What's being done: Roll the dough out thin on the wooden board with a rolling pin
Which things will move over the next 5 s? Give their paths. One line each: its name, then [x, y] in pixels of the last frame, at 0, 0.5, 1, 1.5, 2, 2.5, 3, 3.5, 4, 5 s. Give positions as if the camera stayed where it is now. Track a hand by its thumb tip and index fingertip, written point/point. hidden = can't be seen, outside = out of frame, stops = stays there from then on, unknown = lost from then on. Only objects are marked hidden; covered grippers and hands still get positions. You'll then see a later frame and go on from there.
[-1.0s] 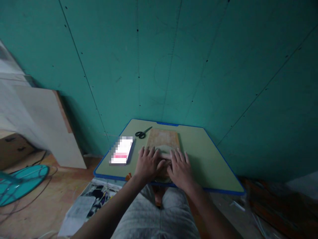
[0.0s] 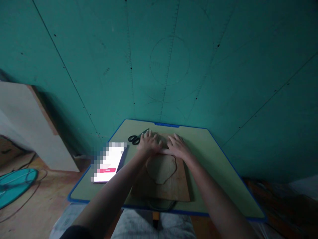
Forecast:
wooden rolling pin: [162, 151] [160, 161] [159, 175] [150, 177] [143, 175] [158, 175] [155, 171] [150, 165] [151, 160] [149, 174]
left hand: [161, 141]/[157, 136] [157, 161]/[154, 154] [159, 205]/[162, 182] [144, 208]/[156, 191] [134, 202]/[142, 183] [153, 206]/[168, 185] [139, 193]/[154, 179] [146, 166]/[145, 161] [154, 151]/[153, 145] [148, 166]/[150, 156]
right hand: [167, 143]/[167, 138] [168, 163]/[167, 152] [164, 169]/[163, 154] [143, 163]/[139, 151] [132, 161]/[132, 150] [158, 166]/[157, 151] [163, 160]/[162, 150] [168, 173]/[166, 159] [163, 170]/[165, 154] [160, 205]/[156, 178]

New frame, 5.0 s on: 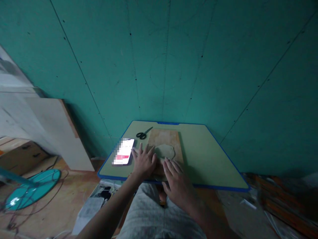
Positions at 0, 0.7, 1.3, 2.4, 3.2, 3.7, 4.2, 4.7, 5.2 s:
wooden rolling pin: [155, 159] [154, 165] [156, 164] [162, 166] [158, 163] [163, 165] [167, 166] [168, 169] [172, 166]
left hand: [154, 154]/[155, 147] [164, 147]/[172, 143] [168, 142]/[173, 140] [173, 146]/[176, 145] [169, 142]/[175, 140] [176, 140]/[178, 142] [179, 142]/[180, 143] [183, 142]/[184, 142] [179, 146]/[185, 142]
right hand: [164, 181]/[160, 162] [139, 193]/[142, 189] [133, 192]/[137, 189] [150, 192]/[149, 192] [136, 190]/[138, 183] [141, 186]/[146, 189] [145, 200]/[151, 195] [146, 188]/[151, 193] [157, 191]/[161, 200]

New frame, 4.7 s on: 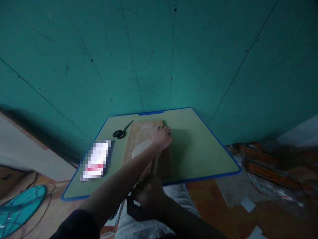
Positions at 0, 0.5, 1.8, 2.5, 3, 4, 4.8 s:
wooden rolling pin: [154, 168] [158, 164] [155, 154] [156, 155] [155, 155] [160, 162] [155, 152]
left hand: [168, 133]/[170, 131] [165, 138]/[171, 132] [150, 154]/[153, 149] [143, 183]/[157, 155] [142, 175]/[151, 155] [154, 174]/[155, 161] [145, 148]/[148, 146]
right hand: [127, 201]/[135, 203] [139, 203]/[145, 211] [128, 175]/[133, 182] [158, 128]/[156, 131] [149, 128]/[149, 130] [160, 138]/[159, 131] [171, 139]/[172, 145]

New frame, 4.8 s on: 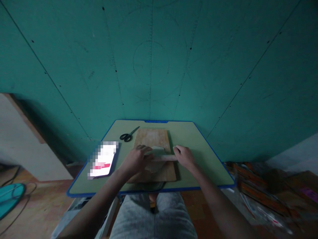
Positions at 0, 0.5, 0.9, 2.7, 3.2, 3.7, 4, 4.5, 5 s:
wooden rolling pin: [159, 158] [157, 160] [156, 166] [159, 167] [159, 166] [160, 165] [159, 161] [160, 159] [162, 154]
left hand: [151, 153]/[153, 152] [149, 150]/[149, 146] [148, 162]/[146, 153] unknown
right hand: [174, 147]/[174, 154] [175, 162]/[171, 158] [173, 165]/[172, 165] [174, 163]/[177, 168] [173, 163]/[178, 166] [174, 160]/[177, 167] [173, 156]/[176, 165] [172, 157]/[174, 161] unknown

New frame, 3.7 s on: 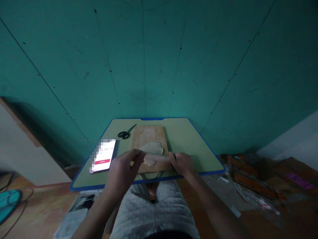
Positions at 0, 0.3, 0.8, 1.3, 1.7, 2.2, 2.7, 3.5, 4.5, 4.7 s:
wooden rolling pin: [157, 158] [156, 155] [157, 153] [159, 149] [158, 146] [159, 145] [158, 150] [158, 146] [158, 149] [157, 150]
left hand: [143, 152]/[141, 156] [145, 142]/[145, 144] [148, 142]/[147, 144] [152, 136]/[149, 138] [152, 132]/[149, 135] [154, 130]/[151, 133] [152, 142]/[150, 140] [153, 137]/[149, 138] [151, 142]/[148, 138] [150, 143]/[148, 140]
right hand: [170, 153]/[174, 160] [169, 150]/[173, 158] [168, 150]/[171, 154] unknown

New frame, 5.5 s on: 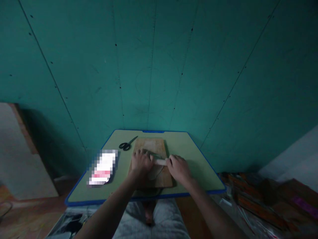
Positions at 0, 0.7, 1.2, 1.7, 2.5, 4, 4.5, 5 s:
wooden rolling pin: [157, 161] [158, 156] [158, 155] [157, 161] [160, 156] [159, 164] [158, 171] [157, 173]
left hand: [151, 155]/[149, 156] [155, 145]/[150, 145] [154, 144]/[150, 144] [154, 156]/[150, 155] [155, 148]/[152, 146] [159, 177]/[150, 162] [165, 196]/[162, 179] [166, 197]/[168, 189]
right hand: [168, 158]/[169, 162] [168, 151]/[169, 153] [168, 149]/[169, 153] [167, 159]/[169, 163] unknown

